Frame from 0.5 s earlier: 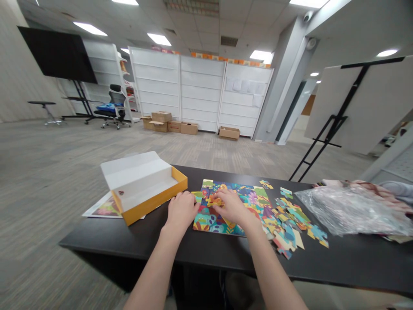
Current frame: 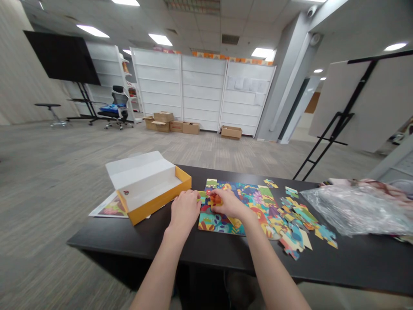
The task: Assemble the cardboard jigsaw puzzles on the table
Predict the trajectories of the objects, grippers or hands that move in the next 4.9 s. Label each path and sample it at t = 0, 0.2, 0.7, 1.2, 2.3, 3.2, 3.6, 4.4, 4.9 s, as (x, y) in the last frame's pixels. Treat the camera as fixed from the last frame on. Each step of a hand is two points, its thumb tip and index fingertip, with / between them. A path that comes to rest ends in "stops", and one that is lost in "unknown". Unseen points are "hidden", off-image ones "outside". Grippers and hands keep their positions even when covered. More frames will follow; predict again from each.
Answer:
orange puzzle piece: (215, 199) (215, 197) (225, 198) (249, 210) (269, 217) (265, 223) (264, 223) (274, 225) (274, 225)
left hand: (198, 201)/(198, 199) (204, 198)/(204, 196) (219, 201)/(221, 198) (244, 212)/(246, 207) (264, 219)/(267, 215) (268, 235)/(263, 227) (268, 236)/(262, 225) (271, 238)/(270, 233) (273, 238)/(274, 234)
right hand: (214, 209)/(209, 198) (215, 204)/(209, 196) (221, 197)/(220, 189) (271, 219)/(266, 214) (294, 224)/(290, 225) (273, 221)/(277, 223) (272, 221)/(279, 222) (289, 227)/(288, 226) (297, 236)/(293, 234)

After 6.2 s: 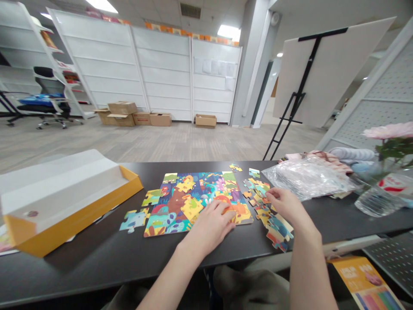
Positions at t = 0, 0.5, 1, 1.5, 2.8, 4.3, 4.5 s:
multicolored puzzle piece: hidden hidden hidden (277, 195) (269, 190) (237, 192) (235, 192)
left hand: (234, 225)/(236, 217) (229, 220)/(232, 210) (219, 215)/(223, 208) (219, 213)/(222, 207) (218, 212)/(221, 207) (228, 225)/(229, 214) (228, 225)/(229, 214)
right hand: (267, 194)/(265, 198) (281, 190)/(279, 194) (261, 196)/(267, 193) (276, 197)/(284, 199) (268, 194)/(270, 190) (240, 195)/(240, 188) (238, 195)/(237, 190)

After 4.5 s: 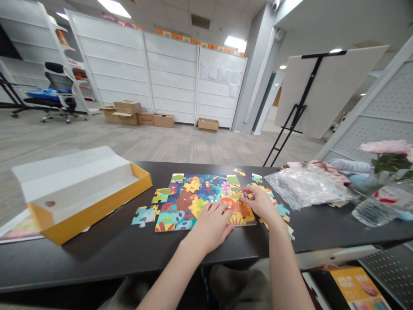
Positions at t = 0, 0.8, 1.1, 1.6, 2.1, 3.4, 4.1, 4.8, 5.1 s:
cream and green puzzle piece: hidden hidden hidden hidden hidden (222, 190) (200, 200) (190, 174) (191, 174)
multicolored puzzle piece: (239, 195) (238, 197) (238, 197) (259, 188) hidden hidden hidden hidden hidden
left hand: (233, 226)/(234, 215) (234, 226)/(233, 216) (233, 226)/(233, 218) (232, 226)/(232, 218) (229, 223)/(231, 218) (216, 207)/(216, 192) (196, 212)/(195, 190) (184, 208)/(181, 202) (196, 205)/(192, 197)
right hand: (242, 198)/(241, 193) (238, 200)/(237, 196) (239, 200)/(239, 196) (258, 189)/(256, 188) (271, 198)/(274, 197) (229, 189)/(233, 188) (200, 200)/(202, 193) (190, 173)/(192, 170) (193, 172)/(193, 171)

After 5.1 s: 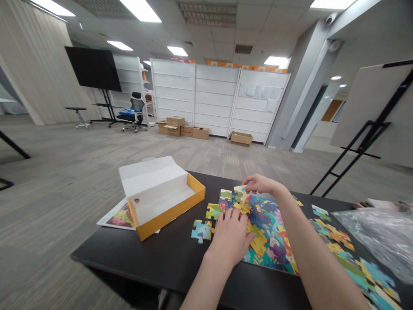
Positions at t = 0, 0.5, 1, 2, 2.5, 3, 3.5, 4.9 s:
cream and green puzzle piece: (241, 193) (239, 191) (238, 195) (234, 196) (233, 197) (236, 198) (235, 197) (238, 199)
left hand: (254, 232)/(247, 221) (263, 230)/(249, 214) (272, 238)/(258, 221) (271, 247)/(260, 230) (251, 235)/(246, 225) (232, 228)/(229, 219) (224, 228)/(220, 222) (210, 214)/(216, 200)
right hand: (244, 191)/(242, 189) (242, 189)/(242, 188) (239, 194)/(242, 193) (235, 202)/(232, 194) (235, 201)/(231, 193) (238, 186)/(237, 180) (240, 201)/(238, 199) (246, 199)/(239, 195)

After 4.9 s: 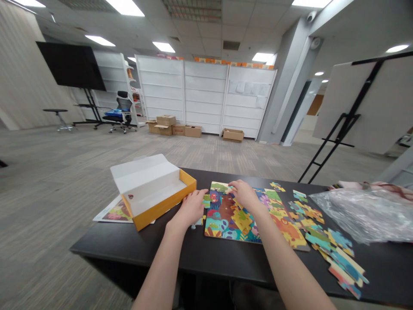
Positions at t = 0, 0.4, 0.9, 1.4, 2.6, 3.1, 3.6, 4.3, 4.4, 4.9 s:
yellow puzzle piece: (242, 220) (242, 220) hidden hidden hidden hidden (254, 215) (244, 220) (245, 220) (248, 221)
green and yellow puzzle piece: (206, 201) (206, 199) (209, 195) (228, 204) (227, 227) (232, 226) (239, 230) (226, 217) (227, 218) (230, 220)
yellow and orange patterned puzzle piece: hidden (241, 204) (248, 210) hidden (247, 199) stops
left hand: (201, 205)/(207, 191) (203, 204)/(207, 189) (208, 196)/(206, 186) (225, 200)/(222, 204) (218, 239)/(222, 221) (231, 240)/(234, 218) (237, 247)/(237, 223) (221, 227)/(224, 207) (222, 228)/(225, 208) (228, 232)/(229, 211)
right hand: (234, 189)/(229, 186) (236, 212)/(234, 201) (245, 217)/(240, 209) (229, 203)/(231, 200) (231, 226)/(233, 219) (237, 224)/(238, 219) (251, 222)/(256, 214) (253, 232)/(242, 215) (253, 231)/(241, 216) (257, 232)/(245, 219)

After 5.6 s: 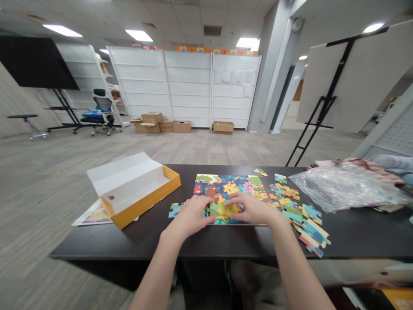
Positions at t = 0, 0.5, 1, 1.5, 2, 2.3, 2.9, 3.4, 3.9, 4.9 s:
yellow puzzle piece: (229, 209) (235, 213) (236, 215) (241, 215) stops
left hand: (214, 219)/(216, 203) (232, 225)/(231, 208) (234, 226)/(234, 209) (241, 226)/(241, 213) (244, 226)/(243, 216) (244, 226)/(243, 216) (243, 227)/(243, 217) (242, 226)/(238, 215) (240, 223)/(234, 219) (238, 222)/(234, 219)
right hand: (233, 216)/(224, 207) (249, 198)/(247, 196) (258, 202)/(252, 201) (257, 207)/(254, 209) (255, 208)/(252, 205) (253, 211)/(259, 212) (252, 215)/(256, 212) (252, 214)/(256, 211) (279, 189)/(281, 193) (306, 224)/(305, 217)

